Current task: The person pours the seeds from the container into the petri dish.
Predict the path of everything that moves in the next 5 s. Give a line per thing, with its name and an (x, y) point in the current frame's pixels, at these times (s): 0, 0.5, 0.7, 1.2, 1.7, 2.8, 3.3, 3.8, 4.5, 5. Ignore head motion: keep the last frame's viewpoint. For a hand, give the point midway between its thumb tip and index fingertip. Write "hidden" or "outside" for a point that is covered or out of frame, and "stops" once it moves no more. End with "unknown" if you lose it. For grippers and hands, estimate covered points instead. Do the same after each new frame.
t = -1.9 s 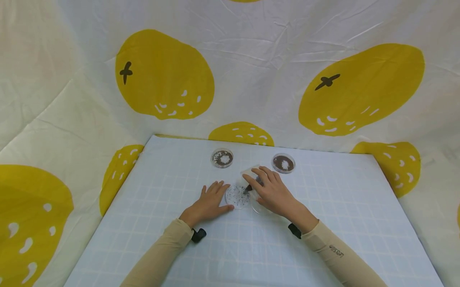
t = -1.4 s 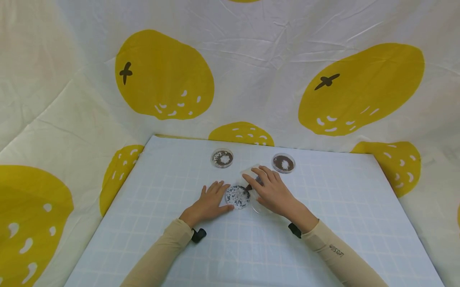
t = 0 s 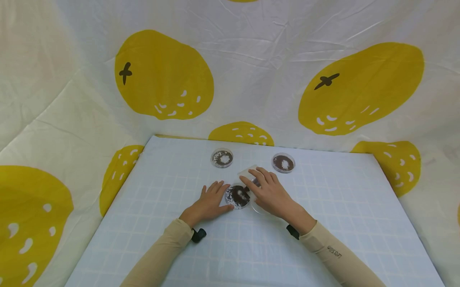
clear plastic seed container: (251, 179) (251, 179) (252, 179) (256, 184) (267, 182) (288, 175) (308, 177) (333, 178) (339, 182) (340, 184)
right hand: (247, 189) (248, 190) (248, 190) (255, 187) (269, 184) (299, 177) (316, 179) (341, 179) (349, 184) (349, 187)

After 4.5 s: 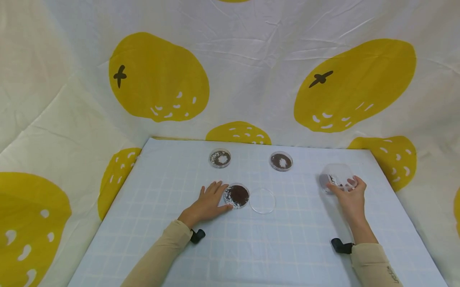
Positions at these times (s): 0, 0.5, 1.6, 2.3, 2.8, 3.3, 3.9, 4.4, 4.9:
right hand: (346, 181) (346, 183) (331, 171) (289, 183) (272, 196) (269, 201) (267, 202) (267, 199) (264, 194)

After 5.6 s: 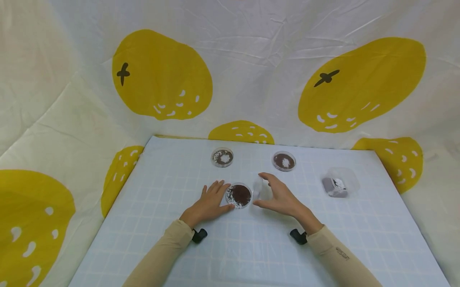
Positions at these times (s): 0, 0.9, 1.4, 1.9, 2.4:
clear petri dish lid: (261, 190) (245, 191) (239, 193) stops
right hand: (256, 189) (240, 190) (236, 193) (233, 194) (232, 195)

